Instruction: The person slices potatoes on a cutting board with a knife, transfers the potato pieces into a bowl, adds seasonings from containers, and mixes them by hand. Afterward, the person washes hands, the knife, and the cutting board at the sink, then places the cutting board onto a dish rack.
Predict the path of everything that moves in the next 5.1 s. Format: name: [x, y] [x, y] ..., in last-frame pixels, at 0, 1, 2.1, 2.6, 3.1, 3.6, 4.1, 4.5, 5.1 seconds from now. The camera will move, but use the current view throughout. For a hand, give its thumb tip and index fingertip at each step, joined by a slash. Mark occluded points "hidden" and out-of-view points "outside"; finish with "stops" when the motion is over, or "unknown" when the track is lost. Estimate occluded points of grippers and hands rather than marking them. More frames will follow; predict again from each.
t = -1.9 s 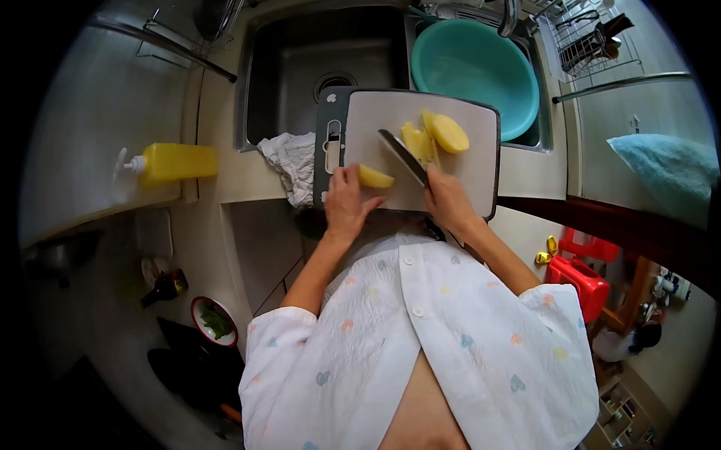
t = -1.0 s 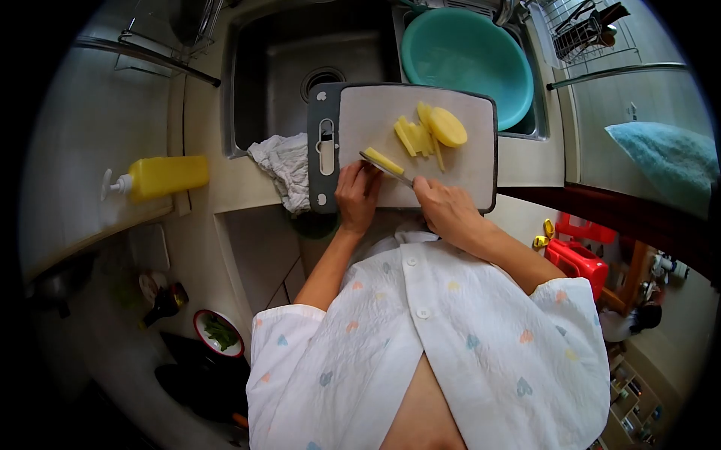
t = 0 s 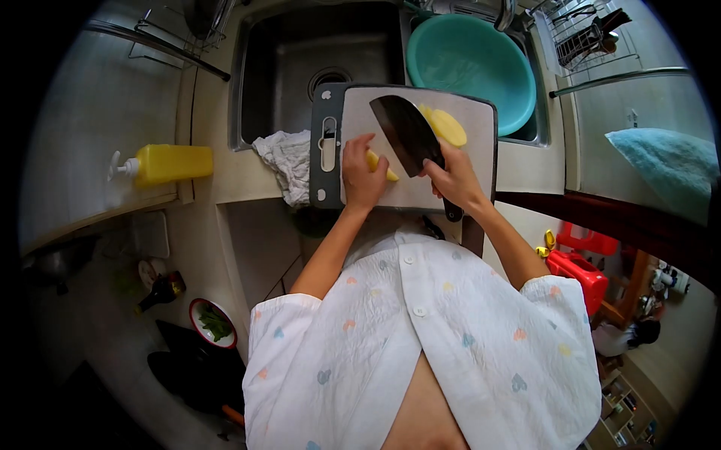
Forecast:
cleaver knife with black handle: [415, 144] [441, 147] [393, 145] [391, 151] [399, 139] [415, 155] [395, 176] [391, 175] [387, 176]
potato slice: [380, 161] [389, 148] [385, 151] [384, 150] [382, 152] hidden hidden hidden hidden
left hand: [380, 154]/[374, 136] [384, 137]/[379, 130] [370, 146]/[365, 140] [366, 140]/[362, 137] [366, 142]/[364, 139] [353, 147]/[349, 137] [370, 174]/[365, 167] stops
right hand: [427, 163]/[425, 158] [452, 171]/[452, 162] [411, 176]/[411, 167] [414, 176]/[415, 168] [412, 162]/[414, 155] [434, 179]/[437, 171] [421, 205]/[421, 197] [418, 207]/[419, 198] [413, 205]/[412, 195]

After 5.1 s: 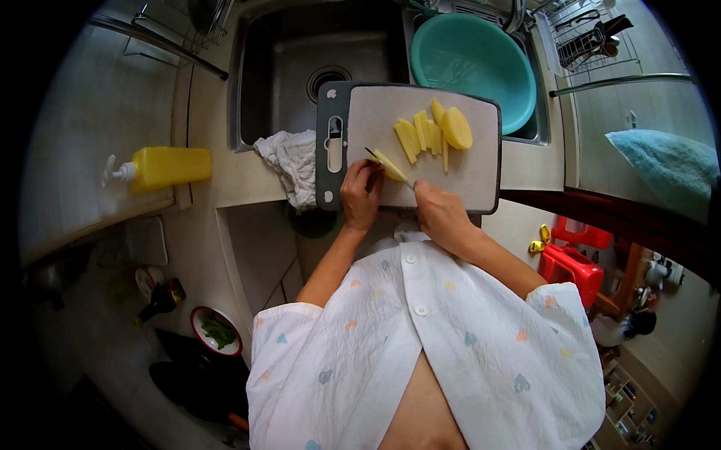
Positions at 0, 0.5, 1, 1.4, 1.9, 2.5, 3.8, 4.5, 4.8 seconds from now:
cleaver knife with black handle: [398, 177] [390, 159] [441, 142] [432, 155] [408, 160] [406, 157] [419, 165] [415, 168] [412, 166]
left hand: [379, 174]/[377, 167] [386, 170]/[376, 158] [385, 161]/[384, 144] [381, 152]/[380, 141] [378, 148]/[375, 146] [376, 149]/[372, 147] [392, 174]/[388, 163] [388, 170]/[390, 162] [387, 168]/[388, 163]
right hand: [424, 206]/[424, 196] [411, 184]/[411, 174] [452, 163]/[446, 158] [448, 180]/[453, 175] [426, 187]/[427, 177] [426, 183]/[427, 170] [437, 191]/[440, 182] stops

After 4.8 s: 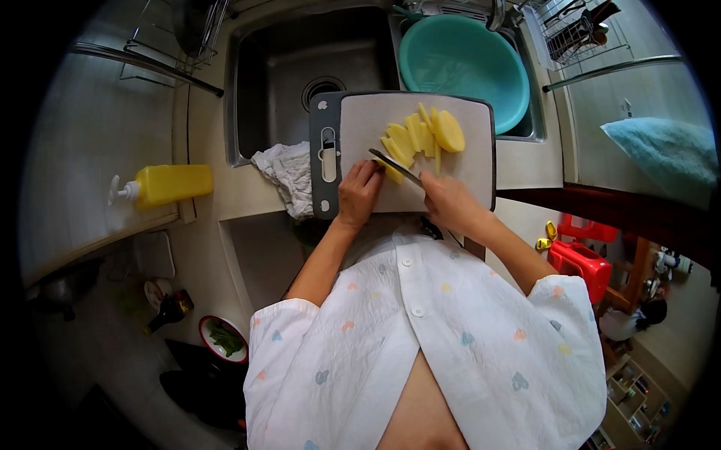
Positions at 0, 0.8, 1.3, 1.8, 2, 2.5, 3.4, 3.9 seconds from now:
cleaver knife with black handle: [403, 172] [398, 169] [393, 167] [415, 152] [400, 176] [384, 176] [449, 156] [448, 158]
left hand: [380, 175]/[380, 171] [377, 175]/[377, 169] [375, 175]/[377, 171] [381, 184]/[376, 177] [378, 185]/[374, 180] [379, 184]/[378, 180] [400, 169]/[380, 143] [388, 178]/[381, 160]
right hand: [431, 195]/[431, 187] [425, 190]/[425, 180] [416, 186]/[416, 178] [436, 175]/[437, 169] [428, 195]/[430, 189] [418, 201]/[413, 191] [468, 185]/[470, 180] [467, 186]/[470, 183]

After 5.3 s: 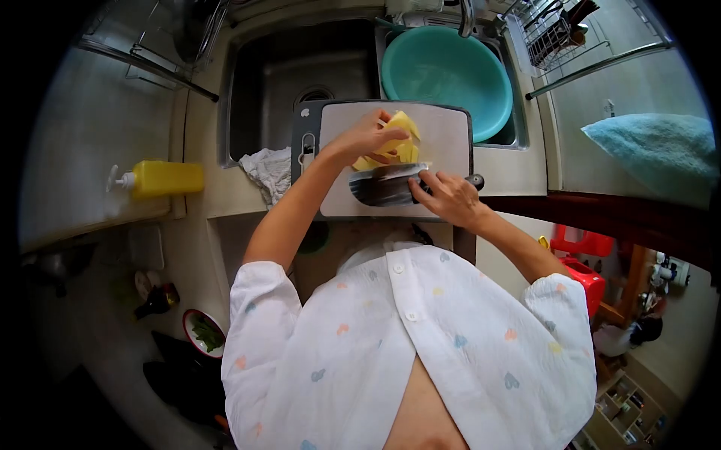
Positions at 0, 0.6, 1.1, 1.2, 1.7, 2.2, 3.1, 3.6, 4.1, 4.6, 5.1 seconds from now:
cleaver knife with black handle: [399, 183] [375, 171] [385, 172] [384, 173] [375, 178] [384, 169] [353, 168] [358, 159] [417, 156] [398, 180] [417, 176]
peeled potato half: [397, 127] [341, 179] [355, 174] [356, 176] [352, 177] [357, 176] [352, 172] [349, 179] stops
potato slice: hidden hidden hidden hidden hidden hidden hidden [356, 165] [358, 165] [352, 157] [393, 187]
left hand: [406, 134]/[396, 126] [346, 197]/[338, 166] [360, 168]/[344, 156] [362, 179]/[343, 160] [355, 196]/[350, 181] [367, 192]/[354, 166] [359, 191]/[351, 175] [346, 184]/[333, 169] [351, 165]/[354, 150] [343, 154]/[339, 147] [390, 187]/[382, 178]
right hand: [428, 191]/[418, 182] [396, 190]/[397, 182] [406, 192]/[408, 184] [406, 193]/[407, 185] [405, 203]/[404, 192] [411, 199]/[409, 187] [383, 203]/[376, 186] [382, 184]/[383, 176] [437, 181]/[437, 174] [422, 204]/[423, 196] [441, 196]/[442, 190]

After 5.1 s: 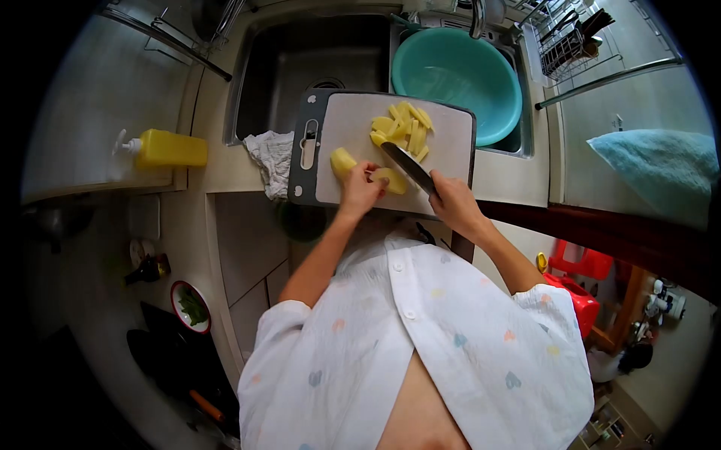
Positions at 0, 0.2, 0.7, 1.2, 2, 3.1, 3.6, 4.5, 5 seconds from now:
cleaver knife with black handle: [413, 170] [411, 172] [402, 179] [394, 165] [393, 167] [426, 148] [405, 175] [409, 151] [415, 183]
left hand: [387, 179]/[380, 170] [382, 181]/[376, 169] [382, 192]/[386, 180] [383, 191]/[387, 181] [382, 190]/[384, 183] [382, 192]/[383, 184] [386, 188]/[387, 183] [393, 182]/[391, 178] [387, 141]/[387, 127]
right hand: [436, 193]/[438, 186] [435, 195]/[436, 187] [432, 204]/[430, 193] [421, 189]/[421, 178] [418, 190]/[418, 179] [443, 172]/[446, 166] [431, 198]/[432, 191] [429, 180]/[425, 166] [450, 189]/[437, 179]

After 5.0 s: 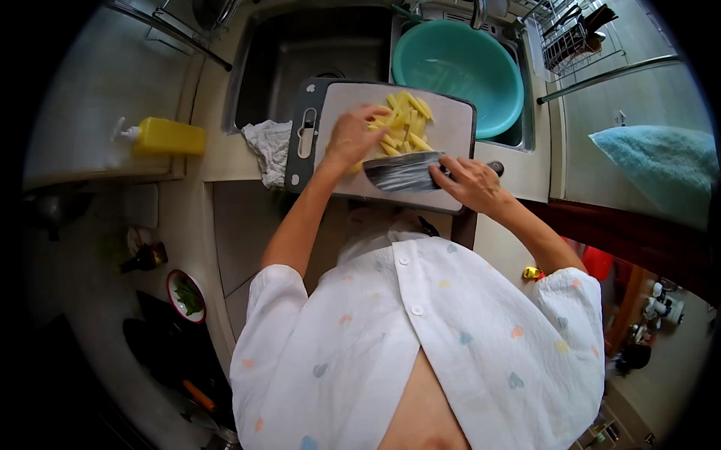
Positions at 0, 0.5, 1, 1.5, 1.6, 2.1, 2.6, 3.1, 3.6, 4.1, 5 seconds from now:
cleaver knife with black handle: [412, 172] [368, 158] [347, 159] [337, 147] [338, 142] [363, 122] [391, 126] [371, 138] [367, 134] [359, 135] [360, 137]
peeled potato half: [354, 165] [338, 156] [332, 154] [331, 149] [332, 155] [342, 160] stops
potato slice: hidden hidden hidden hidden hidden [335, 130] [347, 128] [358, 137] stops
left hand: [385, 130]/[385, 116] [331, 172]/[326, 155] [336, 169]/[332, 156] [335, 169]/[331, 158] [330, 167]/[328, 157] [331, 110]/[348, 107] [340, 118]/[354, 113] [345, 126]/[341, 115] [339, 127]/[341, 122] stops
right hand: [448, 179]/[435, 169] [391, 184]/[391, 172] [372, 188]/[372, 177] [358, 175]/[356, 163] [359, 166]/[357, 156] [378, 137]/[380, 135] [404, 146]/[406, 144] [386, 167]/[388, 160] [378, 162]/[382, 155] [374, 167]/[374, 158] [374, 166]/[376, 159]

